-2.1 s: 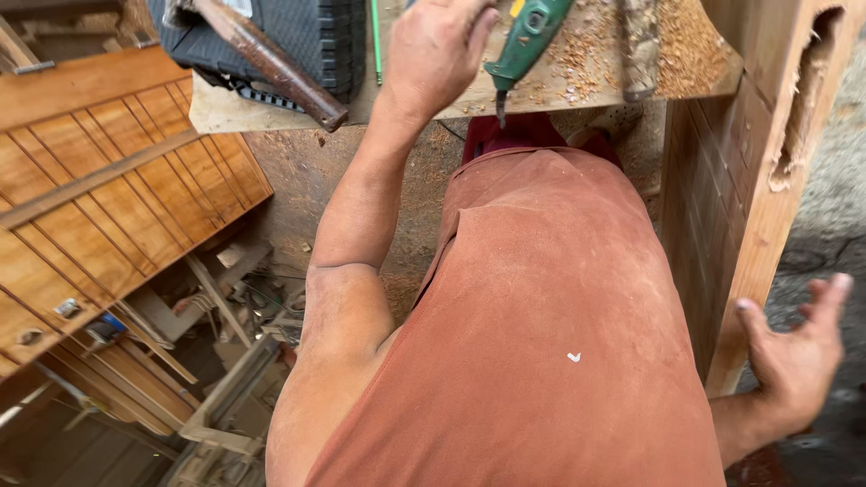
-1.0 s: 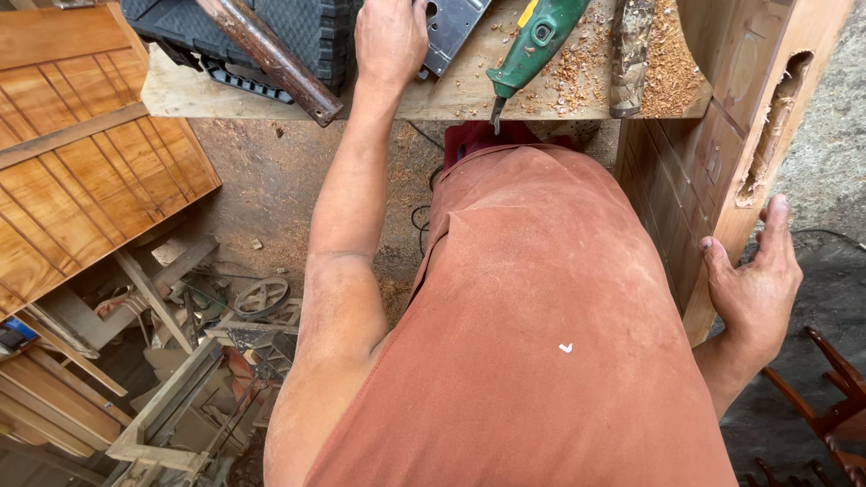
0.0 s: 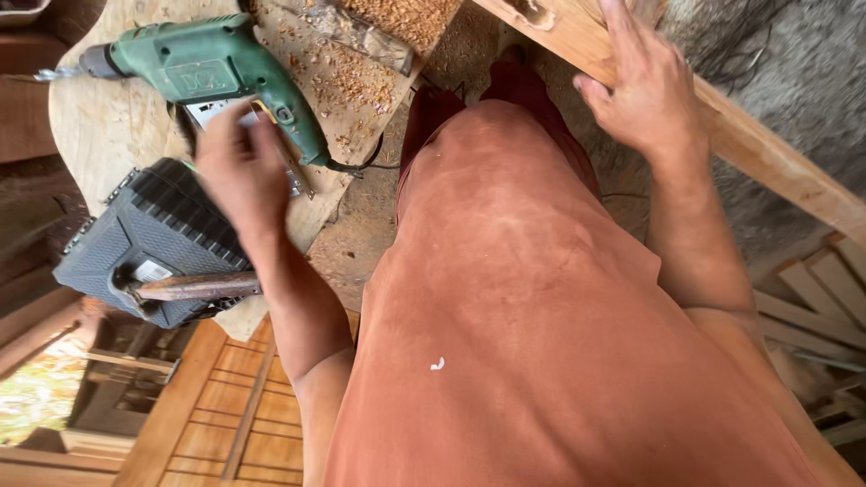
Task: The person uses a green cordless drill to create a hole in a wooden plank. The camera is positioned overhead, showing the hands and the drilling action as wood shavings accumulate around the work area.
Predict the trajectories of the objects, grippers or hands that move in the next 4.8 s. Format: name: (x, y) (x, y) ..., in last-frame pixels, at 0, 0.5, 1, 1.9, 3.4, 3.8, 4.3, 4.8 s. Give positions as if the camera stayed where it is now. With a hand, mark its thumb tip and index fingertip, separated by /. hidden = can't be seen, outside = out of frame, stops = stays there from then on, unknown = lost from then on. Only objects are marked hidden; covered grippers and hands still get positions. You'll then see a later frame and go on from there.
green electric drill: (210, 68) (210, 68) (210, 68) (210, 68) (660, 180) (637, 162) (606, 94) (594, 71)
right hand: (583, 83)/outside (581, 66)/(601, 53) (571, 57)/(587, 26) (228, 97)/(214, 24) (660, 324)/(643, 296) (618, 304)/(620, 275) (597, 224)/(607, 197) (672, 176)/(615, 155)

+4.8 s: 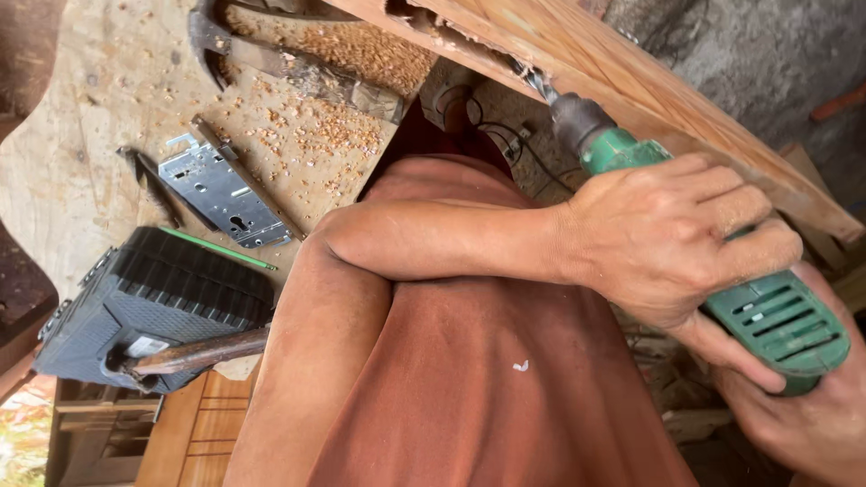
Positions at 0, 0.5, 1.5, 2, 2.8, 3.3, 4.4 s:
green electric drill: (710, 246) (710, 253) (699, 242) (684, 237) stops
left hand: (775, 400)/(779, 255) (774, 393)/(767, 253) (758, 377)/(740, 240) (752, 379)/(747, 224) (743, 375)/(743, 224) (738, 382)/(745, 232) (739, 383)/(739, 236)
right hand: (779, 300)/(727, 292) (724, 345)/(739, 285) (711, 342)/(777, 247) (718, 355)/(773, 252) (705, 350)/(763, 250) (698, 336)/(769, 255) (723, 328)/(777, 242)

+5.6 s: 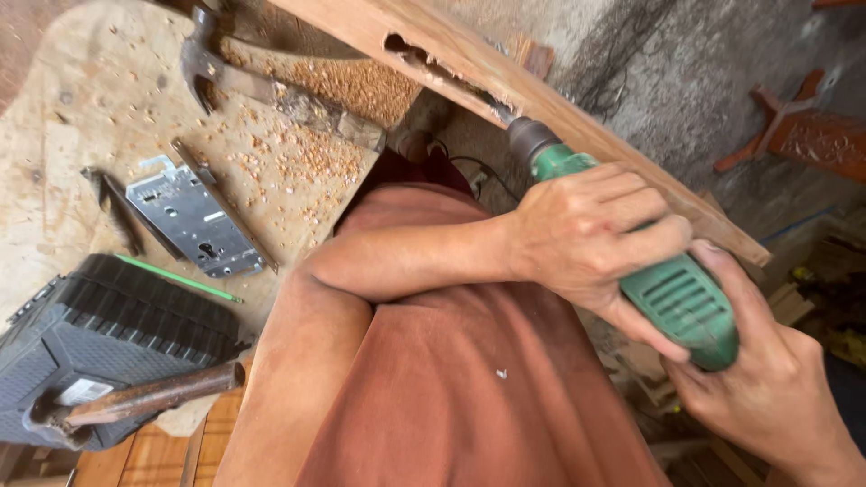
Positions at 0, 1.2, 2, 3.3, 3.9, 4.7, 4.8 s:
green electric drill: (633, 243) (624, 219) (637, 229) (615, 216) (626, 248) (626, 234) (624, 232)
left hand: (679, 354)/(676, 236) (685, 318)/(670, 202) (687, 337)/(673, 230) (658, 312)/(648, 209) (662, 352)/(649, 249) (683, 332)/(661, 231) (673, 330)/(657, 228)
right hand: (666, 335)/(706, 244) (658, 334)/(705, 240) (659, 326)/(706, 244) (634, 298)/(674, 220) (650, 341)/(700, 269) (646, 327)/(690, 249) (642, 320)/(687, 243)

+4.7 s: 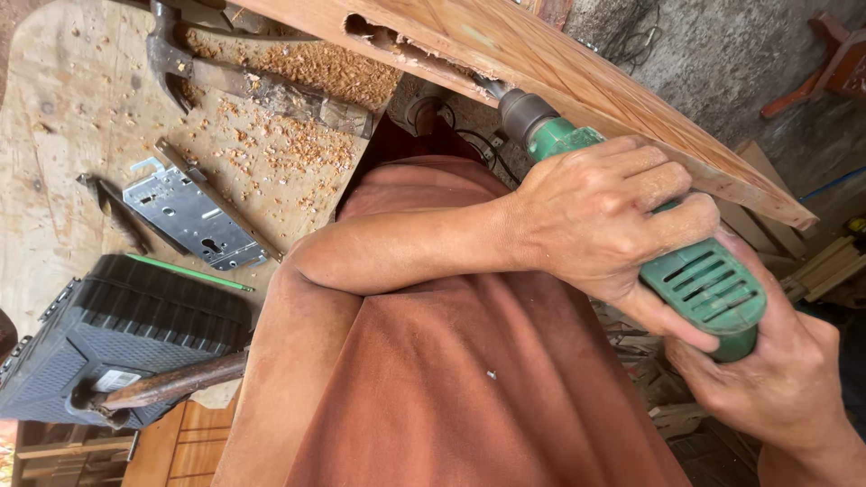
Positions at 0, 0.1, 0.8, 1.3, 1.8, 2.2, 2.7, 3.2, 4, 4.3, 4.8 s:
green electric drill: (647, 223) (645, 221) (635, 233) (618, 223) (626, 222) (649, 213) (644, 215) (620, 204) (661, 216) (639, 208) (625, 227)
left hand: (712, 345)/(687, 225) (700, 342)/(682, 222) (660, 350)/(661, 226) (653, 357)/(651, 232) (667, 345)/(657, 214) (696, 335)/(687, 214) (694, 336)/(685, 207) (683, 332)/(672, 204) (722, 337)/(710, 212) (692, 319)/(687, 204) (662, 335)/(657, 213)
right hand: (672, 324)/(727, 237) (667, 317)/(723, 230) (669, 309)/(720, 226) (661, 325)/(703, 235) (667, 313)/(714, 219) (684, 292)/(736, 208) (687, 304)/(733, 213) (672, 294)/(710, 210) (689, 294)/(737, 209) (667, 285)/(718, 202) (660, 317)/(710, 223)

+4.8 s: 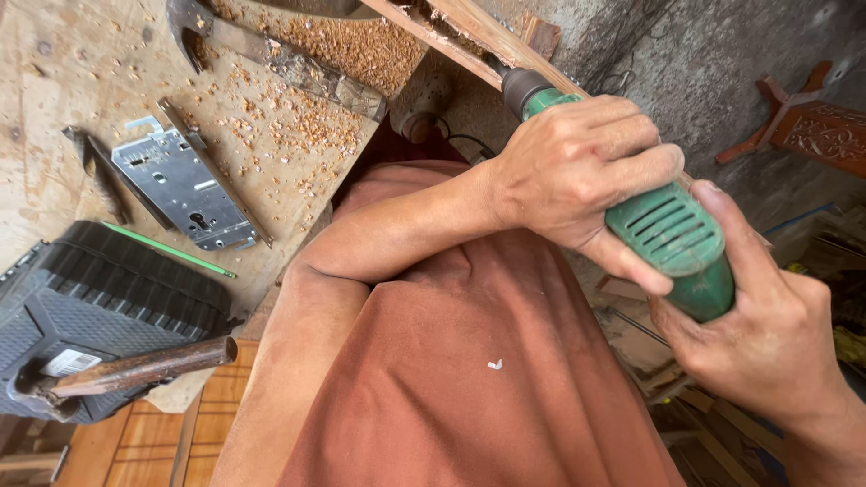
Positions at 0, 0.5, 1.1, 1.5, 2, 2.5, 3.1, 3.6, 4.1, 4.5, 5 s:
green electric drill: (629, 189) (661, 204) (648, 186) (666, 188) (632, 199) (627, 189) (643, 185) (686, 181) (715, 209) (689, 186) (676, 188)
left hand: (663, 289)/(663, 169) (715, 314)/(716, 201) (702, 289)/(695, 182) (730, 293)/(709, 176) (690, 287)/(678, 191) (692, 282)/(674, 185) (682, 282)/(681, 168) (734, 295)/(719, 176) (759, 311)/(751, 193) (770, 306)/(757, 167) (731, 303)/(719, 187)
right hand: (656, 282)/(708, 183) (664, 295)/(714, 232) (659, 276)/(713, 198) (674, 291)/(713, 231) (623, 289)/(657, 254) (622, 287)/(659, 247) (654, 284)/(718, 189) (692, 286)/(739, 203) (718, 294)/(760, 214) (705, 276)/(750, 191) (689, 272)/(738, 201)

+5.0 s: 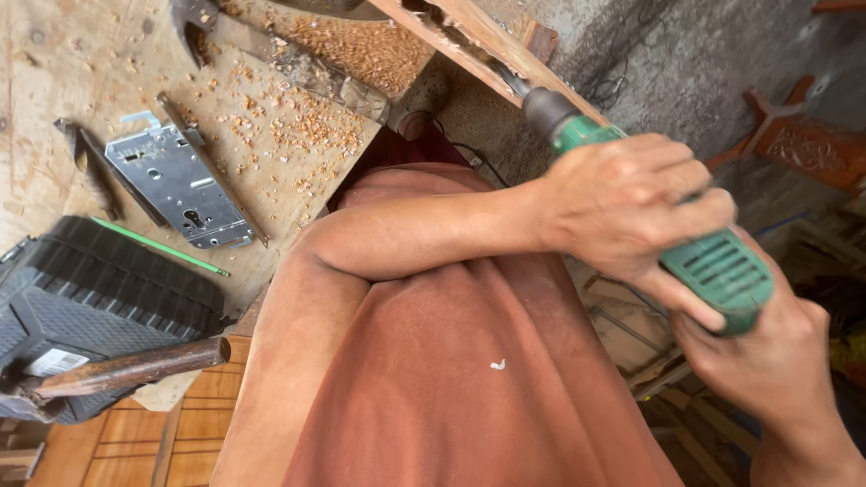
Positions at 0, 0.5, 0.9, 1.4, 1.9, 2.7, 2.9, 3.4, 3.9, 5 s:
green electric drill: (663, 214) (652, 205) (663, 212) (667, 227) (631, 196) (636, 194) (671, 198) (660, 211) (638, 196) (621, 187)
left hand: (713, 334)/(705, 217) (700, 312)/(698, 207) (704, 312)/(702, 201) (706, 329)/(701, 225) (666, 279)/(662, 188) (689, 294)/(684, 191) (701, 306)/(708, 201) (701, 294)/(696, 195) (662, 295)/(666, 182) (656, 295)/(644, 178)
right hand: (673, 297)/(723, 229) (662, 277)/(714, 210) (674, 277)/(732, 208) (665, 297)/(721, 237) (623, 270)/(662, 225) (652, 271)/(716, 195) (681, 281)/(740, 206) (668, 273)/(720, 203) (644, 279)/(704, 197) (635, 284)/(697, 199)

